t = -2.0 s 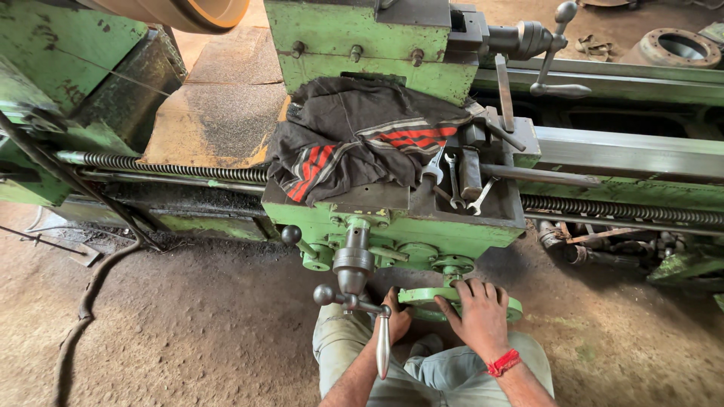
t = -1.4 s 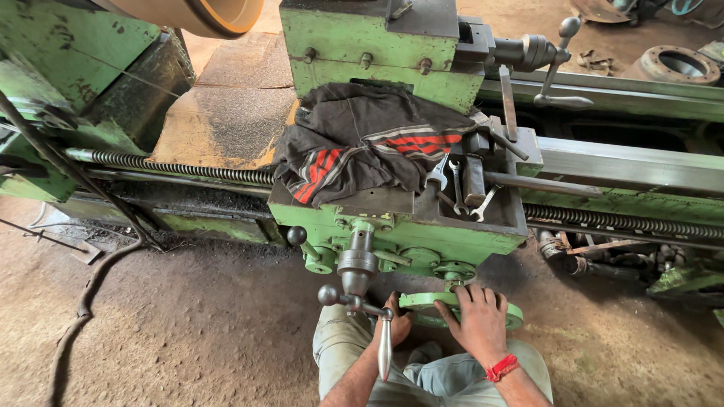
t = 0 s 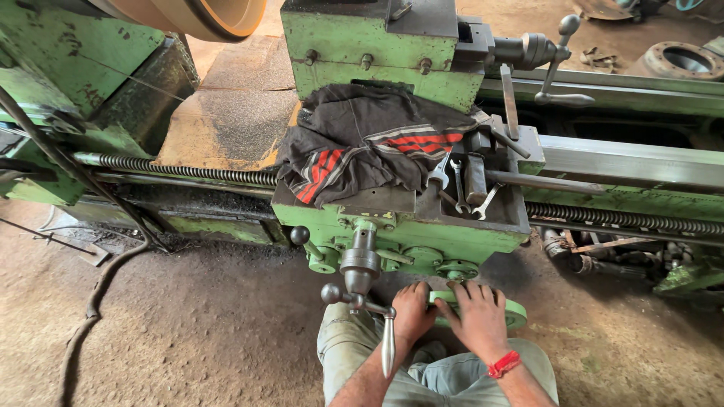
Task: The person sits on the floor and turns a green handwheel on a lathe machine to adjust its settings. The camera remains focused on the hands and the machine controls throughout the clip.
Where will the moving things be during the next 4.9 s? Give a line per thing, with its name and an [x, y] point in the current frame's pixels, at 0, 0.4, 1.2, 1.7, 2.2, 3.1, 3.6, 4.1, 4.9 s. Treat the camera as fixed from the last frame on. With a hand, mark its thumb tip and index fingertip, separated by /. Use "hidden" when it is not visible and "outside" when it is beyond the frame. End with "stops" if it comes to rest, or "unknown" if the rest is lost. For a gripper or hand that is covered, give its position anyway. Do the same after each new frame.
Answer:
left hand: [436, 305]/[425, 294] [432, 304]/[425, 293] [431, 302]/[424, 291] [429, 303]/[423, 292] [423, 310]/[416, 299] [419, 314]/[409, 300] [419, 312]/[410, 298] stops
right hand: [439, 303]/[453, 282] [457, 306]/[473, 284] [455, 304]/[471, 278] [460, 306]/[476, 287] [457, 311]/[477, 289] [449, 314]/[472, 297] [448, 314]/[471, 296] [449, 310]/[468, 294] [445, 309]/[464, 291]

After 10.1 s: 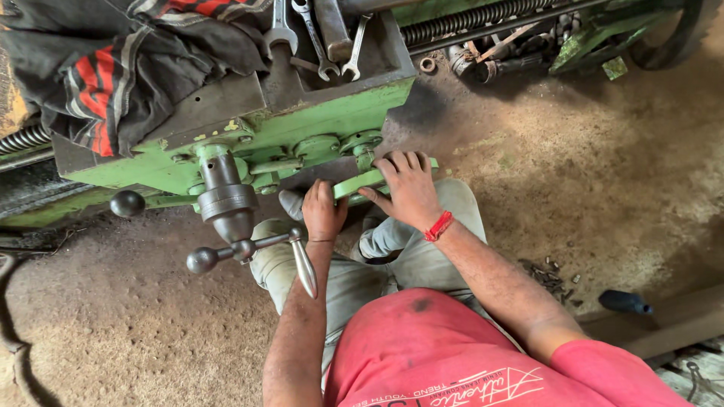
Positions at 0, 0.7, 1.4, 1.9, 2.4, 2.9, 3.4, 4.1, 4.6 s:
left hand: [345, 195]/[331, 186] [345, 194]/[331, 186] [343, 195]/[329, 187] [345, 192]/[331, 185] [345, 188]/[331, 182] [343, 189]/[331, 183] [343, 192]/[329, 185] [341, 190]/[327, 184] [353, 191]/[344, 169]
right hand: [361, 193]/[378, 162] [360, 194]/[378, 164] [357, 193]/[374, 164] [357, 190]/[371, 162] [354, 189]/[369, 160] [353, 189]/[367, 161] stops

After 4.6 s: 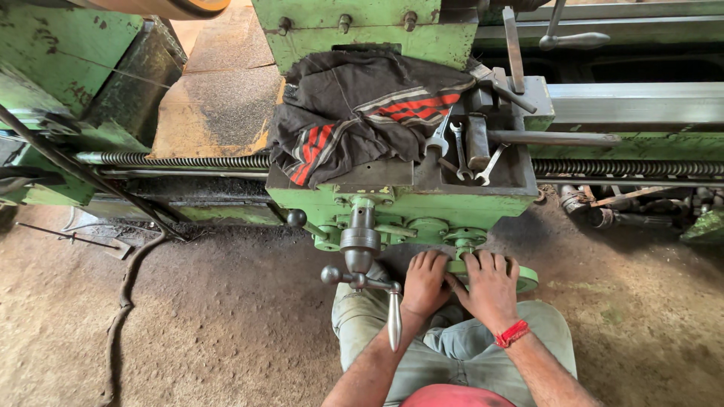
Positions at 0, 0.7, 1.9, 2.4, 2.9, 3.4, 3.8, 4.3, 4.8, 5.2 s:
left hand: [446, 280]/[445, 258] [445, 282]/[439, 261] [440, 283]/[433, 265] [441, 283]/[434, 264] [444, 278]/[435, 263] [440, 280]/[431, 266] stops
right hand: [448, 277]/[465, 256] [467, 275]/[486, 256] [456, 276]/[481, 262] [457, 274]/[480, 257] [457, 271]/[480, 256] [453, 273]/[477, 257] [449, 274]/[473, 262] stops

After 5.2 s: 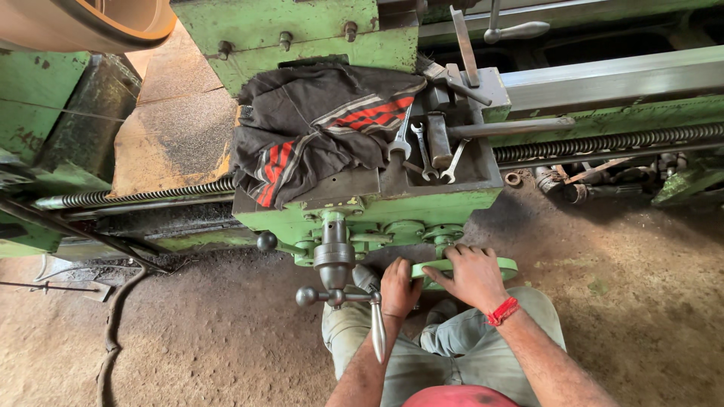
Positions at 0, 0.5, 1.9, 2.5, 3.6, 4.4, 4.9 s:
left hand: [421, 277]/[410, 267] [420, 276]/[410, 267] [418, 276]/[409, 267] [418, 277]/[408, 267] [426, 275]/[423, 259] [424, 278]/[418, 263] [442, 285]/[428, 252]
right hand: [426, 271]/[448, 259] [425, 271]/[448, 259] [422, 272]/[444, 259] [419, 272]/[443, 258] [418, 266]/[428, 230] [449, 268]/[460, 244] [447, 269]/[461, 244]

